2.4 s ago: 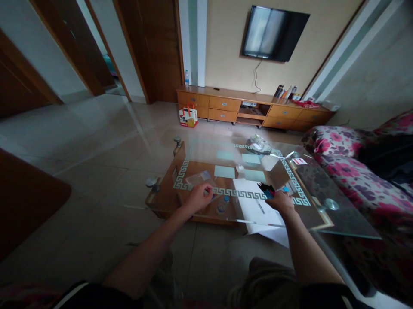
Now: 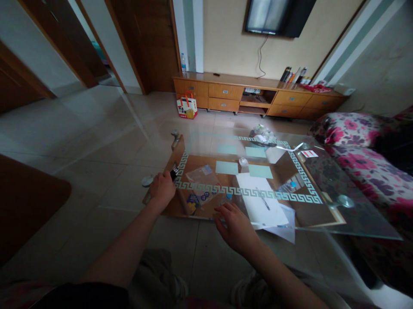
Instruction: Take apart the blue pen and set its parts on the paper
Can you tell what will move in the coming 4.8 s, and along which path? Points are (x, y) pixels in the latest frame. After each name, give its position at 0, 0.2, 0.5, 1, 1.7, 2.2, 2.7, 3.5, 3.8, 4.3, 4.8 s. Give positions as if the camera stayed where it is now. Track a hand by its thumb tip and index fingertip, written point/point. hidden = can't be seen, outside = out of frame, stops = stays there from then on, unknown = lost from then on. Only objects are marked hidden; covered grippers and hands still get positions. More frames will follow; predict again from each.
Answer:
bunch of colored pens: (171, 177) (172, 176) (172, 176) (172, 177) (163, 182) stops
blue pen: hidden hidden hidden hidden hidden hidden (193, 183) (217, 196) (220, 195) (219, 191) (219, 191)
left hand: (171, 181)/(168, 176) (171, 180)/(168, 175) (174, 179)/(167, 175) (178, 178)/(168, 173) (179, 177)/(171, 167) (179, 177)/(171, 168) (199, 181)/(198, 180) (215, 201)/(221, 194) (217, 199)/(219, 187) (208, 194)/(212, 187) (210, 192)/(212, 188)
right hand: (218, 219)/(213, 211) (217, 220)/(213, 211) (217, 220)/(213, 212) (217, 221)/(213, 212) (217, 222)/(215, 215) (218, 221)/(216, 214) (223, 209)/(221, 203) (226, 197)/(225, 194) (235, 193)/(233, 199) (238, 186)/(234, 198) (240, 186)/(235, 200)

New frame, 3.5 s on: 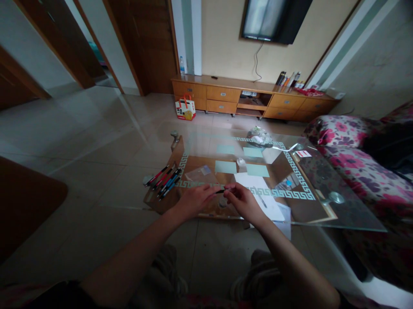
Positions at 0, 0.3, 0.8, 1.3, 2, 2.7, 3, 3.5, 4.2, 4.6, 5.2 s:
left hand: (216, 196)/(221, 190) (218, 194)/(220, 183) (210, 190)/(213, 184) (212, 188)/(213, 185) (215, 191)/(216, 184) (212, 186)/(214, 186) (212, 184)/(213, 187) (211, 183)/(211, 189) (208, 180)/(209, 187) stops
right hand: (226, 192)/(225, 190) (234, 189)/(233, 194) (238, 182)/(234, 194) (239, 182)/(234, 196) (240, 182)/(240, 195) (239, 184)/(237, 197) (239, 184)/(236, 197) (237, 185)/(235, 198) (233, 186)/(231, 195) (233, 189)/(231, 186) (237, 184)/(234, 193)

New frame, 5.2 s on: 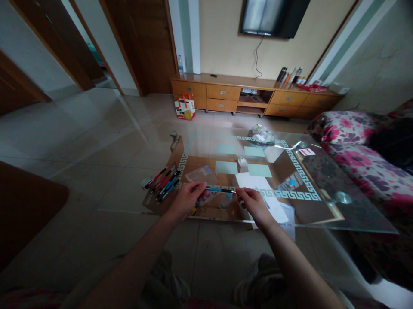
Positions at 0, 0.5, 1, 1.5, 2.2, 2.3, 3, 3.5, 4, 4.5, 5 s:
blue pen: (217, 189) (218, 189) (217, 189) (217, 188) (215, 187) (215, 187) (214, 186) (209, 187) (220, 188) stops
small metal pen tip: (234, 191) (234, 191) (233, 190) (234, 189) (253, 185) stops
right hand: (238, 187)/(234, 196) (237, 189)/(235, 193) (237, 189)/(235, 191) (237, 189)/(235, 189) (255, 185)/(254, 185) (255, 186)/(253, 185) (256, 186)/(252, 181) (252, 185)/(255, 178) (243, 183)/(238, 185) (231, 185)/(230, 196) (231, 189)/(230, 198)

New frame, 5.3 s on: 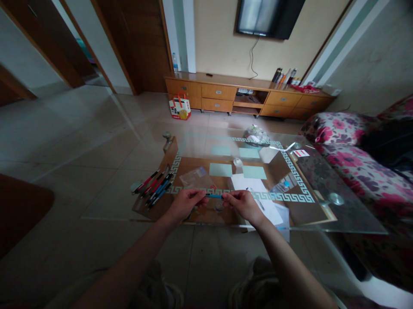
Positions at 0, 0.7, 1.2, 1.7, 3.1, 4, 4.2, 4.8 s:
short black pen piece: hidden hidden (234, 185) (252, 186) stops
right hand: (224, 195)/(223, 202) (225, 196)/(224, 194) (239, 185)/(238, 184) (257, 188)/(253, 182) (257, 193)/(257, 180) (224, 193)/(224, 206) stops

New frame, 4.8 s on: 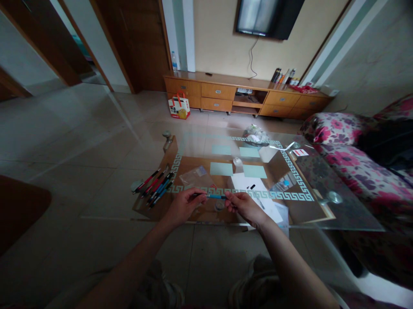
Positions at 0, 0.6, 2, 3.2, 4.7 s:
black pen grip tube: hidden hidden (228, 192) (226, 191) (248, 181)
left hand: (206, 197)/(207, 195) (205, 195)/(206, 204) (207, 201)/(209, 199) (208, 202)/(211, 200) (205, 200)/(208, 197)
right hand: (227, 192)/(226, 206) (224, 197)/(223, 200) (226, 197)/(225, 193) (232, 190)/(231, 188) (252, 181)/(253, 179)

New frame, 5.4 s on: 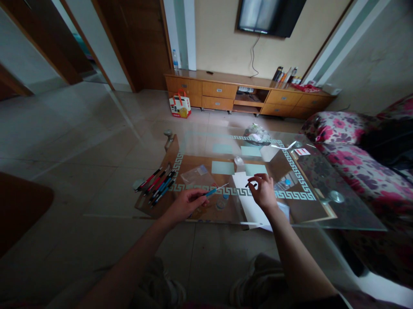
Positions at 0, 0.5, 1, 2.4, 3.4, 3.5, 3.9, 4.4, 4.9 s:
tiny pen spring: hidden hidden hidden (234, 186) (241, 184) stops
right hand: (251, 183)/(248, 182) (251, 184)/(248, 180) (239, 186)/(236, 183) (236, 187)/(235, 183) (245, 188)/(243, 182) (245, 188)/(242, 183) (246, 188)/(244, 183) (243, 184)/(241, 179) (220, 202)/(215, 187)

